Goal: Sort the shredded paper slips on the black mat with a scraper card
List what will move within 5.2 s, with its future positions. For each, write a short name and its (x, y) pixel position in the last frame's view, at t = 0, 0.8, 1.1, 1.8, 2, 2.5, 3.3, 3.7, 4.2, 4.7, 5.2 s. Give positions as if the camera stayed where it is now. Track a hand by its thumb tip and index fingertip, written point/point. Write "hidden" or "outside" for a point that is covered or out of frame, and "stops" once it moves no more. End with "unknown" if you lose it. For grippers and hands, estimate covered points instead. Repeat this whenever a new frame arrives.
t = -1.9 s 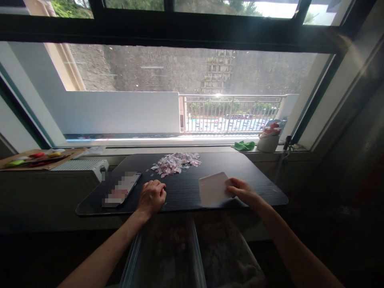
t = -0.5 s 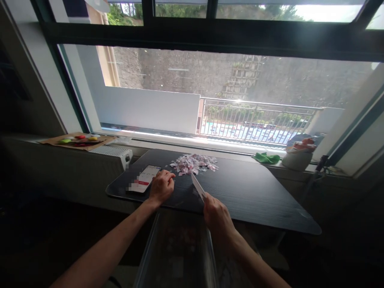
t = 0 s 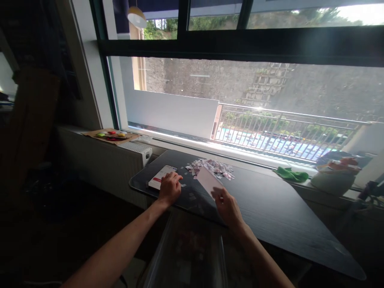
pale plastic scraper card: (209, 182) (216, 195) (216, 197) (217, 200) (217, 193) (208, 185) (202, 191) (206, 191) (206, 189) (192, 177) (200, 189)
left hand: (176, 183)/(183, 180) (177, 185)/(181, 185) (177, 185)/(181, 185) (178, 185)/(181, 186) (178, 185)/(181, 186) (178, 186)/(182, 186) (178, 185)/(182, 186) (178, 185)/(182, 185) (176, 183)/(182, 179) (170, 179)/(176, 171) (172, 181)/(178, 173)
right hand: (214, 195)/(211, 190) (230, 202)/(227, 196) (231, 202)/(226, 196) (234, 203)/(227, 196) (231, 198)/(227, 192) (220, 192)/(218, 186) (215, 194)/(212, 190) (220, 194)/(216, 189) (219, 192)/(215, 187) (201, 183)/(200, 181) (211, 193)/(211, 194)

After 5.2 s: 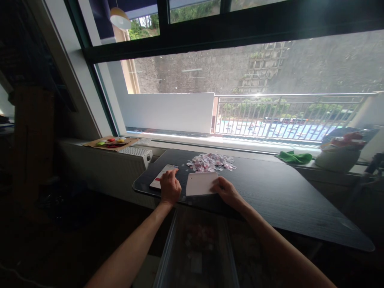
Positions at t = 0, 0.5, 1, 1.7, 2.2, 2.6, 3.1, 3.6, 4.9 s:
pale plastic scraper card: (202, 184) (201, 191) (207, 188) (209, 189) (222, 175) (228, 166) (226, 163) (226, 165) (238, 174)
left hand: (174, 179)/(179, 170) (175, 180)/(180, 171) (175, 180)/(179, 172) (176, 180)/(180, 172) (180, 183)/(184, 180) (188, 182)/(192, 182) (192, 181)/(194, 181) stops
right hand: (213, 187)/(213, 187) (214, 192)/(215, 193) (219, 192)/(220, 193) (224, 191)/(219, 185) (233, 183)/(231, 180) (237, 172)/(235, 168) (235, 171)/(232, 167) (236, 171)/(232, 168) (252, 179)/(248, 175)

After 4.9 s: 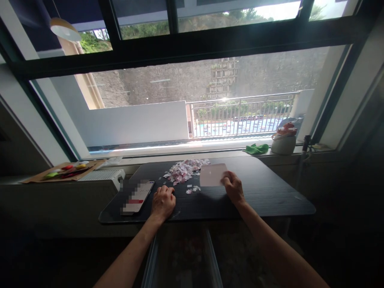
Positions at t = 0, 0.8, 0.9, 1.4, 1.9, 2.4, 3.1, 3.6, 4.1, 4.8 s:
pale plastic scraper card: (213, 175) (205, 178) (203, 181) (205, 182) (216, 177) (213, 177) (203, 179) (201, 180) (197, 184) (196, 181)
small bunch of paper slips: (193, 189) (190, 191) (189, 191) (190, 191) (194, 190) (194, 190) (193, 191) (191, 196) stops
right hand: (225, 177)/(222, 174) (217, 180)/(215, 177) (217, 181)/(214, 179) (218, 182)/(214, 179) (228, 177)/(225, 175) (226, 178)/(222, 176) (214, 180)/(213, 179) (211, 182)/(210, 180) (207, 184)/(207, 183) (206, 183)/(204, 181)

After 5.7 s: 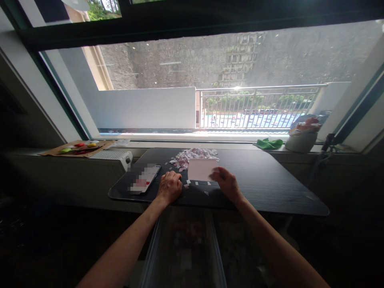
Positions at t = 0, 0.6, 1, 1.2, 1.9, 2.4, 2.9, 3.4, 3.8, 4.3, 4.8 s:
pale plastic scraper card: (202, 170) (206, 172) (204, 173) (216, 172) (214, 190) (205, 177) (203, 171) (199, 173) (198, 175) (210, 174) (210, 171)
left hand: (178, 180)/(181, 179) (179, 180)/(181, 179) (187, 184)/(184, 178) (185, 182)/(183, 178) (182, 180)/(183, 179) (180, 179)/(181, 178) (179, 179)/(181, 178) (178, 179)/(181, 177) (178, 180)/(180, 179) (180, 198)/(184, 197) (186, 193)/(191, 189)
right hand: (214, 173)/(212, 170) (219, 174)/(216, 171) (218, 175)/(214, 172) (229, 174)/(226, 171) (229, 189)/(226, 186) (218, 178)/(215, 175) (215, 173)/(213, 170) (212, 173)/(209, 171) (209, 174)/(206, 173) (222, 174)/(219, 172) (223, 174)/(221, 171)

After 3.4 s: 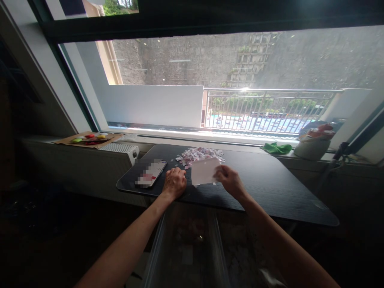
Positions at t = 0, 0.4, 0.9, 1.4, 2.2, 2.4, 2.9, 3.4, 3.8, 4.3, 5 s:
pale plastic scraper card: (205, 171) (204, 174) (216, 173) (216, 170) (215, 171) (217, 172) (207, 178) (206, 180) (208, 180) (207, 179) (204, 192)
small bunch of paper slips: (198, 185) (198, 184) (197, 182) (200, 180) (201, 181) (201, 178) hidden hidden hidden hidden (201, 177)
left hand: (184, 176)/(186, 175) (183, 177)/(185, 176) (184, 195)/(188, 194) (191, 190)/(195, 187) (190, 190)/(194, 186) (190, 189)/(192, 187) (179, 180)/(181, 180) stops
right hand: (218, 172)/(215, 170) (215, 174)/(212, 172) (228, 175)/(225, 172) (229, 174)/(227, 171) (227, 176)/(225, 174) (228, 176)/(225, 174) (219, 177)/(216, 176) (219, 179)/(215, 177) (220, 179)/(217, 176) (220, 178)/(216, 177) (217, 187)/(213, 183)

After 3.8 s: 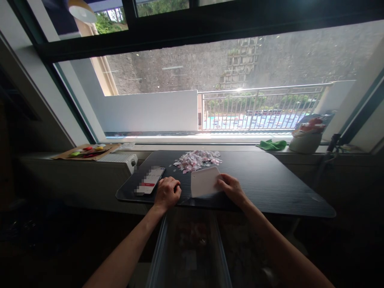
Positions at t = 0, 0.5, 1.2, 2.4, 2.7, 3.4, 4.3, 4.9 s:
pale plastic scraper card: (206, 182) (205, 182) (203, 196) (211, 177) (210, 182) (210, 182) (208, 181) (216, 170)
left hand: (178, 186)/(180, 186) (177, 186)/(180, 186) (177, 187)/(181, 187) (181, 183)/(183, 185) (184, 183)/(185, 185) (185, 183)/(187, 181) stops
right hand: (218, 180)/(215, 178) (217, 180)/(214, 179) (215, 189)/(212, 185) (222, 178)/(221, 179) (224, 179)/(219, 180) (222, 180)/(219, 180) (219, 183)/(218, 178) (226, 172)/(225, 169)

